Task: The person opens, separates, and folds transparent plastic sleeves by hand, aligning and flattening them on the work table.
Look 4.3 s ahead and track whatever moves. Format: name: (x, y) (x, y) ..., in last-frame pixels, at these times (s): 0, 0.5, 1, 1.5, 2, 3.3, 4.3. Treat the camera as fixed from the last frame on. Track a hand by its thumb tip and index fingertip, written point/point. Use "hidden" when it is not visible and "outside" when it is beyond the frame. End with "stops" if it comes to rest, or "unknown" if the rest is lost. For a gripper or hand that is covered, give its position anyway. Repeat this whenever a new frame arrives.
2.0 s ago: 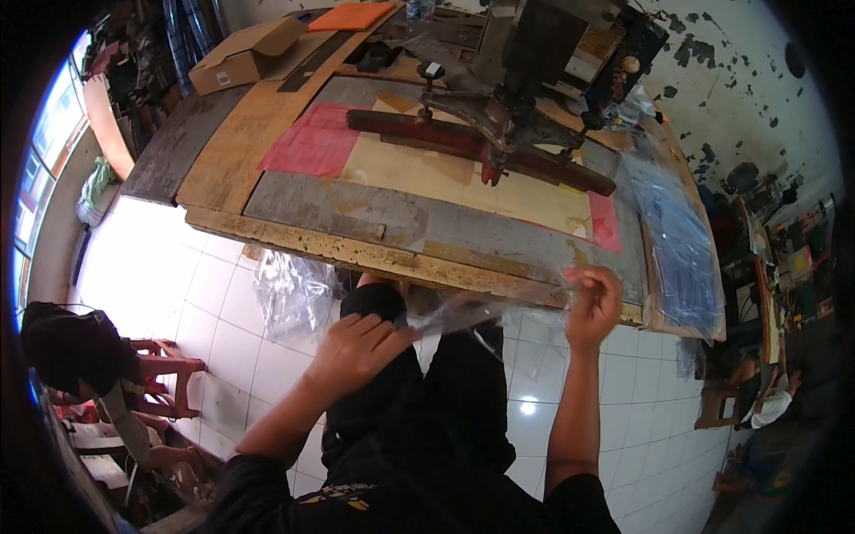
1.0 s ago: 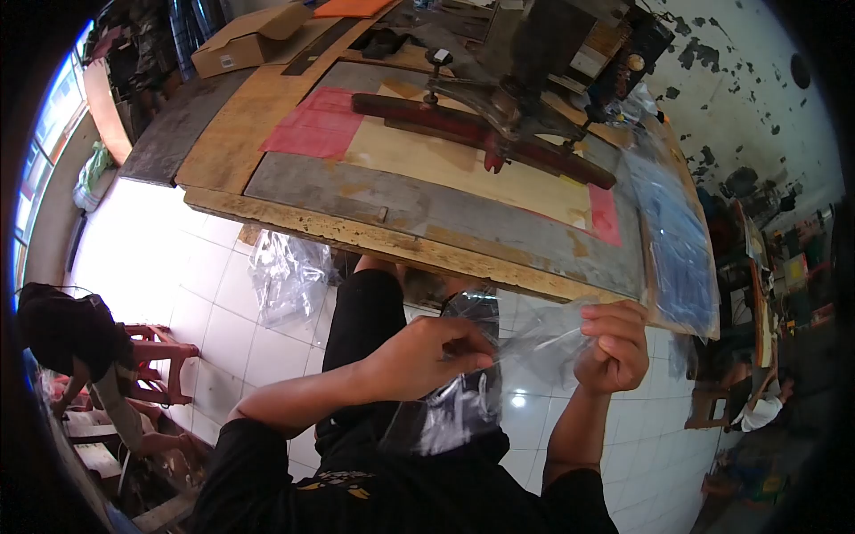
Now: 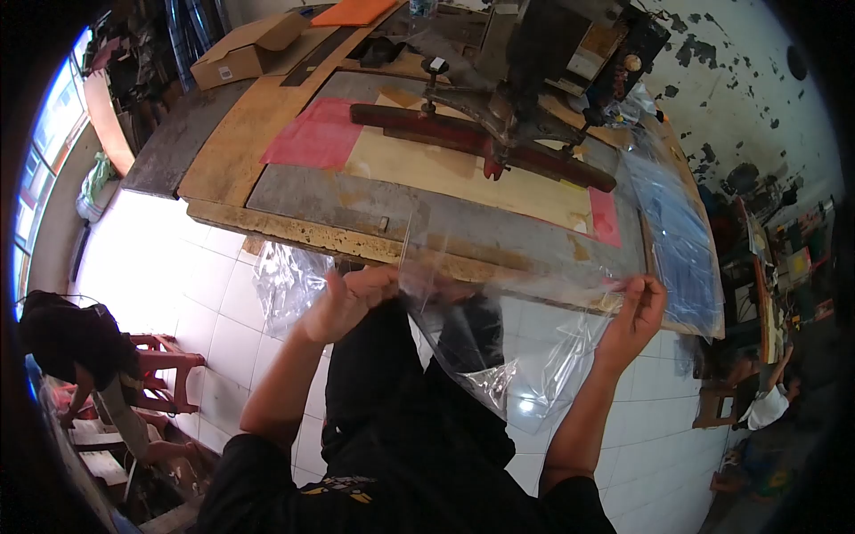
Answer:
transparent plastic sleeve: (508, 334) (496, 331) (494, 329) (496, 331) (496, 331) (481, 322) (492, 254)
left hand: (358, 276)/(423, 294) (396, 246)/(392, 247) (414, 224)/(420, 215) (417, 234)/(418, 192) (416, 234)/(417, 202) (377, 262)/(377, 260) (415, 160)/(405, 156)
right hand: (638, 280)/(635, 278) (613, 262)/(608, 263) (604, 254)/(595, 258) (607, 255)/(597, 255) (609, 255)/(598, 254) (582, 285)/(578, 278) (564, 197)/(570, 205)

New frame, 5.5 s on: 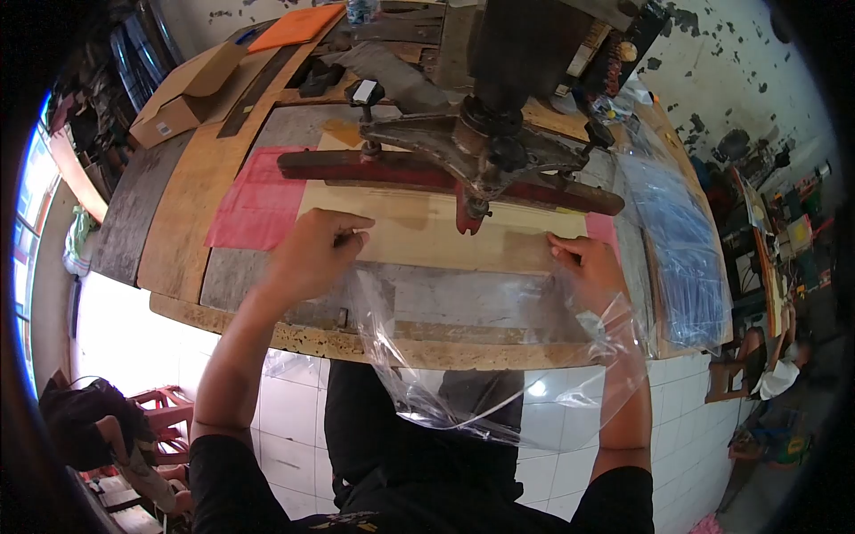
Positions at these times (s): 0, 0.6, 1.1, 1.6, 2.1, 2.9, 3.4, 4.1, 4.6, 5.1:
left hand: (359, 240)/(365, 220) (365, 229)/(372, 208) (362, 230)/(370, 209) (362, 233)/(372, 216) (363, 230)/(375, 209) (306, 363)/(264, 326) (311, 364)/(264, 329) (310, 362)/(263, 328) (312, 356)/(268, 324) (314, 353)/(272, 324)
right hand: (556, 251)/(554, 237) (553, 239)/(551, 220) (555, 237)/(551, 221) (555, 235)/(550, 218) (556, 233)/(551, 216) outside unknown

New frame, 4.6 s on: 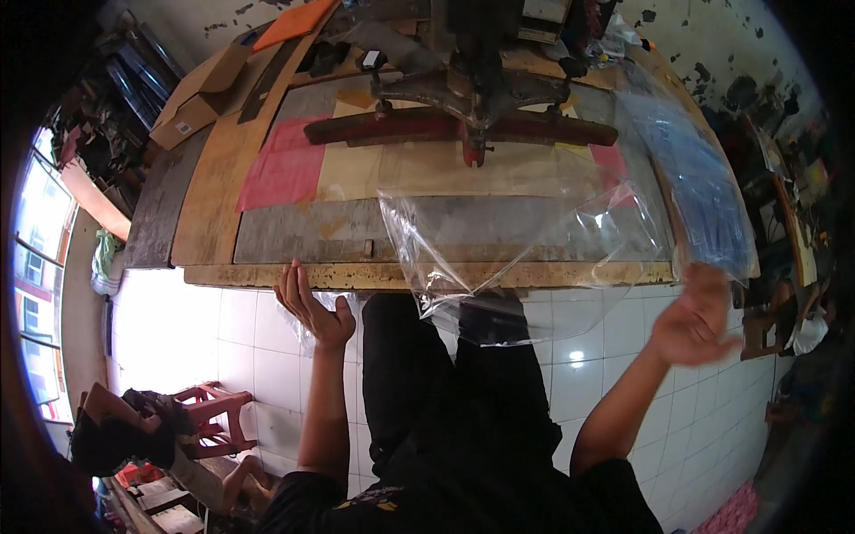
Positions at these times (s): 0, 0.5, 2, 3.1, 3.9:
transparent plastic sleeve: (502, 240) (502, 240) (502, 240) (509, 235) (500, 296)
left hand: (341, 294)/(298, 266) (343, 290)/(302, 264) (341, 291)/(308, 272) (342, 289)/(310, 273) (338, 292)/(317, 251)
right hand: (735, 349)/(685, 309) (623, 265)/(633, 247) (610, 279)/(621, 247) (648, 224)/(643, 207) (596, 262)/(600, 226)

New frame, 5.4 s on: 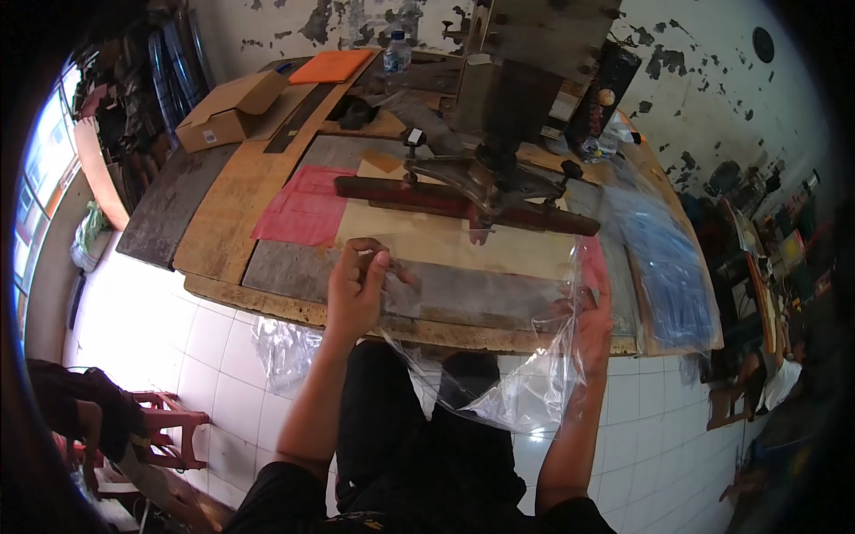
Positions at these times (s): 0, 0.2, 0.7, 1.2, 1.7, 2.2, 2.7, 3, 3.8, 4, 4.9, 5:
transparent plastic sleeve: (481, 334) (450, 349) (242, 404) (229, 337) (301, 460) (319, 411) stops
transparent plastic sleeve: hidden hidden hidden hidden hidden hidden hidden hidden hidden hidden (667, 267) (701, 243)
left hand: (384, 254)/(383, 250) (296, 286)/(302, 280) (175, 389)/(180, 388) (208, 317)/(211, 316) (341, 430)/(338, 433) (281, 379)/(264, 378) (259, 329)/(208, 287) (300, 272)/(284, 223) (298, 257)/(293, 224) (301, 256)/(302, 235) (306, 272)/(303, 261) (307, 273)/(302, 261)
right hand: (605, 318)/(601, 267) (610, 326)/(580, 275) (580, 325)/(559, 294) (571, 322)/(556, 296) (555, 322)/(562, 291) (531, 364)/(564, 323) (537, 356)/(563, 320) (555, 371)/(604, 339) (576, 347)/(586, 319) (658, 294)/(672, 279) (691, 284)/(691, 285) (730, 262)/(729, 261)

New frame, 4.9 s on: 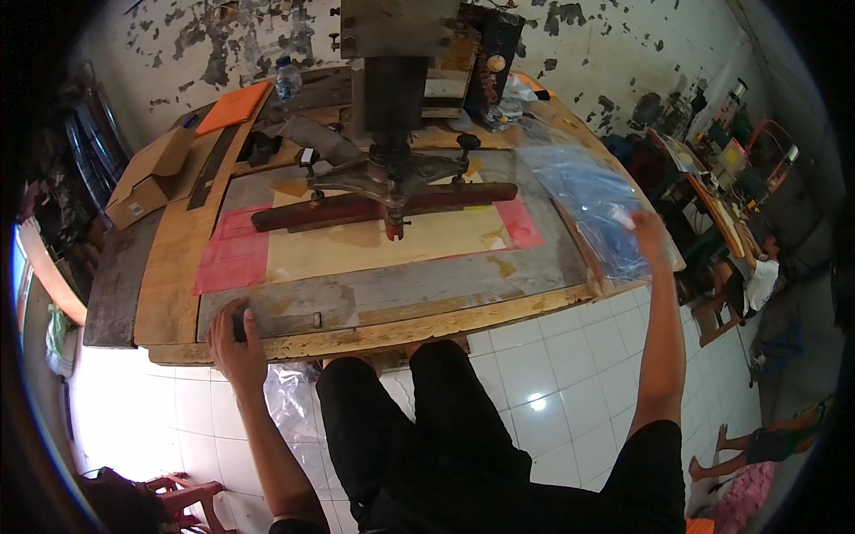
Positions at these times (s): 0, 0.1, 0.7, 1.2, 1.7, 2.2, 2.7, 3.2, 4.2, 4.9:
transparent plastic sleeve: (601, 207) (627, 174) (476, 332) (450, 362) (382, 314) (388, 316) (465, 398) (457, 419) (471, 374) (416, 436)
left hand: (246, 312)/(241, 303) (247, 313)/(241, 303) (457, 425)/(419, 355) (394, 384)/(416, 356) (253, 357)/(278, 330) (299, 365)/(285, 335) (463, 458)/(448, 399) (311, 399)/(319, 404) (382, 412)/(363, 405) (290, 447)/(296, 430)
right hand: (631, 216)/(631, 217) (662, 184)/(661, 183) (438, 383)/(438, 354) (435, 394)/(427, 356) (621, 355)/(628, 342) (487, 405)/(490, 358) (529, 403)/(530, 394) (544, 401)/(563, 394) (604, 294)/(613, 281) (598, 428)/(587, 418)

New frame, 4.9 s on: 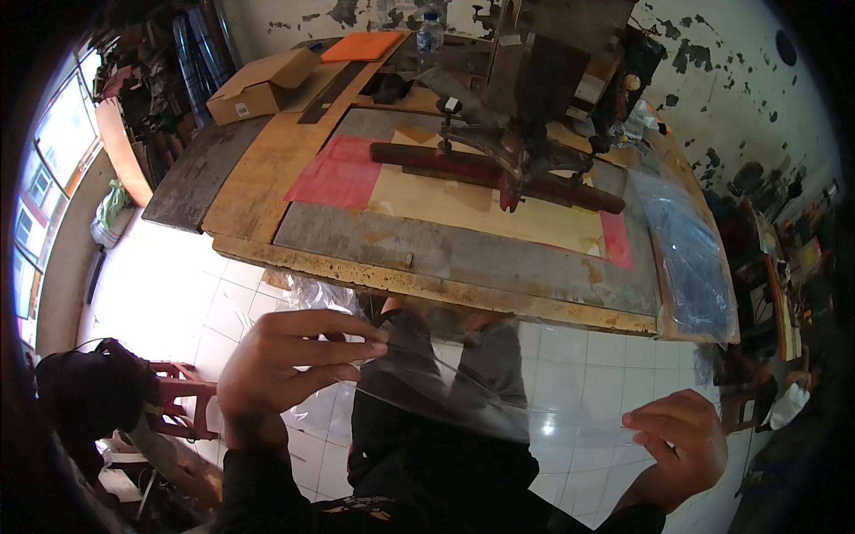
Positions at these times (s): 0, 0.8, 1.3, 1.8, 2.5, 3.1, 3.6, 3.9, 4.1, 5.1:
transparent plastic sleeve: (488, 394) (519, 369) (524, 365) (488, 383) (522, 398) (525, 410) (517, 394) (518, 393) (519, 390) (518, 348)
left hand: (356, 367)/(371, 351) (412, 313)/(441, 329) (401, 282)/(421, 310) (460, 315)/(489, 334) (500, 356)/(497, 345) (512, 360)/(521, 337) (466, 354)/(458, 351) (464, 350)/(451, 350) (467, 349)/(450, 346) (432, 266)/(435, 236)
right hand: (635, 448)/(631, 433) (665, 350)/(660, 359) (680, 344)/(670, 359) (512, 416)/(542, 368) (602, 343)/(584, 331) (535, 351)/(532, 328) (578, 319)/(571, 313) (582, 312)/(574, 310) (584, 309)/(575, 307) (628, 274)/(618, 276)

